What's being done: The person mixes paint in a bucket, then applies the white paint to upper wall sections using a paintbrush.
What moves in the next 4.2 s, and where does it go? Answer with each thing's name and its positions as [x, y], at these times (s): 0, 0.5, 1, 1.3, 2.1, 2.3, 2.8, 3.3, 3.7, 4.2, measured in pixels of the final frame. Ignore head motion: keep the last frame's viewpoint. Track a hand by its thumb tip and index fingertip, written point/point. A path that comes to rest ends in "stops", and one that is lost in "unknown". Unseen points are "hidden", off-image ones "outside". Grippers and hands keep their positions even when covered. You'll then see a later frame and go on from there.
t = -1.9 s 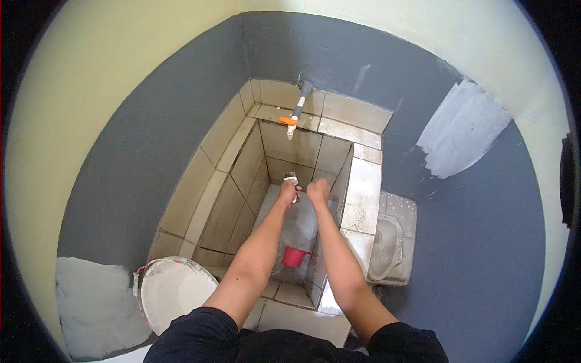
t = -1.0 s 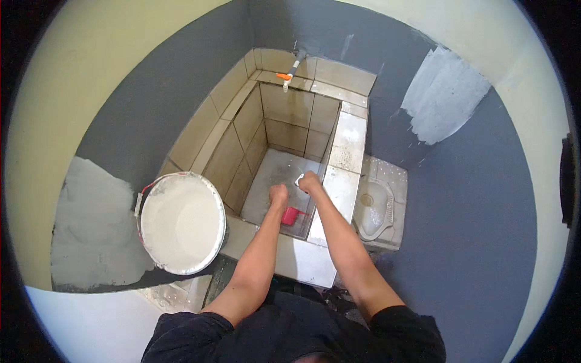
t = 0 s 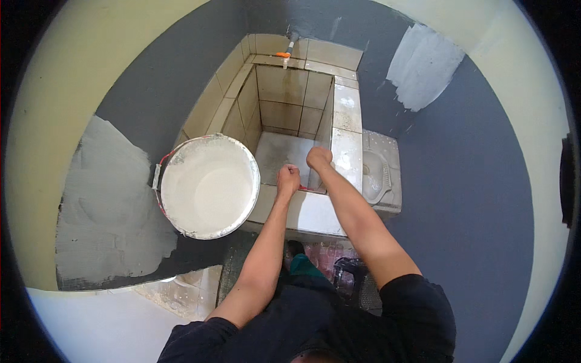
paintbrush with blue and white handle: [310, 158] [295, 178] [360, 148] [393, 180] [412, 175] [419, 171] [412, 159] [410, 174] [419, 176] [422, 178]
left hand: [294, 168]/[294, 168] [283, 176]/[283, 178] [326, 164]/[323, 167] [389, 163]/[386, 165] [429, 161]/[425, 163] [429, 163]/[425, 164] [425, 160]/[420, 162] [428, 163]/[424, 164] [429, 165]/[427, 170] [412, 172]/[408, 178]
right hand: [312, 161]/[312, 158] [298, 167]/[299, 166] [361, 158]/[358, 162] [396, 185]/[396, 186] [422, 180]/[420, 176] [425, 171]/[422, 169] [417, 165]/[415, 163] [415, 179]/[415, 176] [421, 184]/[420, 185] [423, 185]/[421, 188]

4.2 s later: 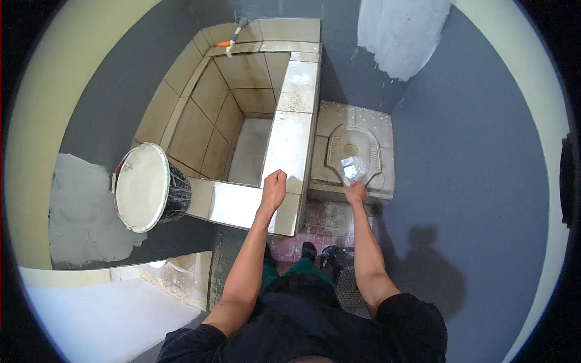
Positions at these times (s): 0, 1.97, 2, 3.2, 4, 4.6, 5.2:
paintbrush with blue and white handle: [351, 172] [138, 190] [137, 189] [92, 198] [85, 199] [79, 201] [84, 209]
left hand: [281, 171]/[282, 179] [126, 243]/[134, 245] [124, 244]/[131, 247] [71, 210]/[72, 208] [76, 207]/[76, 204] [76, 209]/[75, 206] [75, 211]/[77, 207]
right hand: [351, 182]/[352, 185] [142, 206]/[149, 202] [141, 205]/[148, 202] [93, 199]/[93, 197] [95, 202]/[96, 200] [77, 201]/[81, 200] [83, 210]/[86, 208]

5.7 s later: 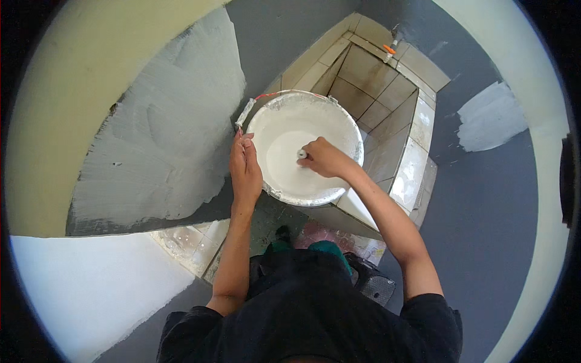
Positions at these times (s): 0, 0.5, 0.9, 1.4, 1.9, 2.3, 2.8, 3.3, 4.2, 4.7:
paintbrush with blue and white handle: [302, 155] [315, 146] [334, 153] [298, 170] [305, 162] [297, 148] [289, 169] [361, 167] [501, 245] [513, 271]
bucket of white paint: [304, 149] [308, 151] [322, 160] [316, 153] [314, 153] [312, 154] [314, 154] [341, 162] [484, 232] [505, 262]
left hand: [248, 141]/[248, 134] [258, 143]/[255, 132] [280, 142]/[272, 130] [259, 154]/[254, 138] [260, 156]/[258, 146] [243, 156]/[254, 145] [240, 157]/[252, 137] [342, 142]/[343, 144] [522, 224]/[516, 224] [529, 256]/[525, 256]
right hand: [301, 159]/[309, 158] [313, 151]/[321, 150] [329, 151]/[336, 154] [300, 164]/[305, 170] [308, 152]/[309, 154] [286, 154]/[289, 151] [285, 169]/[287, 164] [357, 176]/[360, 167] [500, 248]/[501, 243] [512, 274]/[513, 270]

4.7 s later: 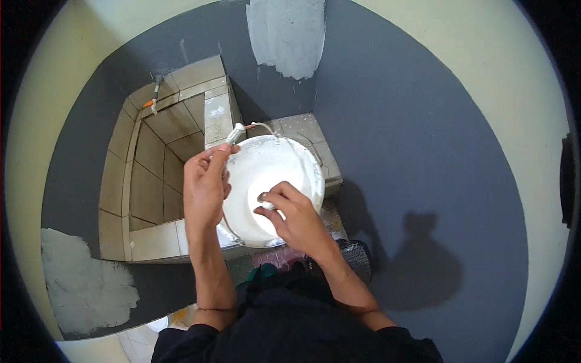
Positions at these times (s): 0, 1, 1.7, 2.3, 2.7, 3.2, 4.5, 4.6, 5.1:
paintbrush with blue and white handle: [266, 201] [180, 139] [179, 118] [163, 104] [178, 58] [192, 8] outside outside outside
bucket of white paint: [270, 191] [156, 135] [167, 106] [152, 91] [167, 54] [184, 7] [186, 3] [186, 5] outside
left hand: [224, 146]/[236, 150] [156, 105]/[167, 110] [164, 85]/[173, 89] [147, 77]/[155, 80] [167, 46]/[173, 48] [185, 5]/[188, 7] [165, 12]/[162, 15] [166, 14]/[162, 17] [163, 4]/[162, 9]
right hand: [262, 213]/[261, 202] [175, 144]/[178, 137] [176, 121]/[178, 116] [161, 106]/[162, 103] [176, 60]/[177, 58] [190, 9]/[191, 9] outside outside outside

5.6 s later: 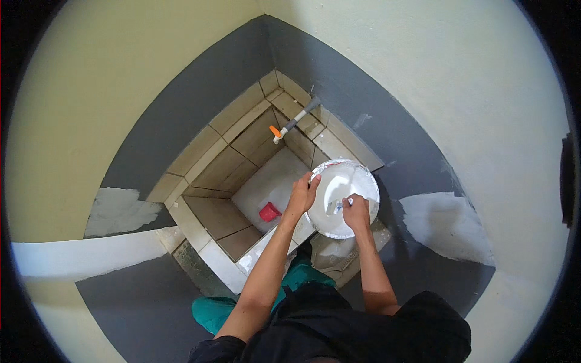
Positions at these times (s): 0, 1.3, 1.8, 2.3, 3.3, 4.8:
paintbrush with blue and white handle: [344, 204] [183, 159] [145, 8] [214, 2] hidden [250, 66]
bucket of white paint: [341, 199] [155, 153] [130, 15] outside [232, 49] [274, 101]
left hand: [320, 177]/[315, 179] [145, 88]/[159, 116] outside/[137, 11] outside/[203, 4] [232, 35]/[229, 47] [222, 62]/[220, 66]
right hand: [345, 200]/[349, 200] [184, 148]/[198, 149] outside/[153, 3] outside/[218, 2] [237, 47]/[240, 50] [249, 66]/[254, 69]

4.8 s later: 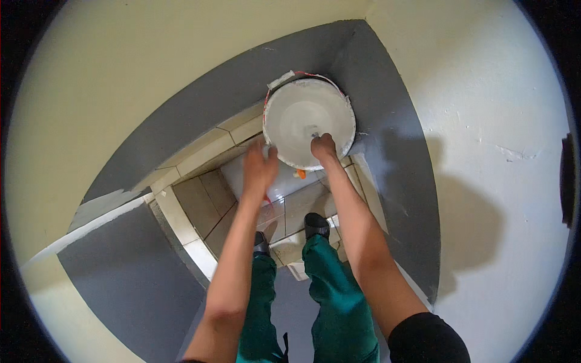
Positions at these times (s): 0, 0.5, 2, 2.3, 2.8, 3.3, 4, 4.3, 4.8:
left hand: [278, 151]/[269, 145] [303, 203]/[307, 200] unknown
right hand: [315, 138]/[320, 142] [329, 146]/[330, 151] unknown

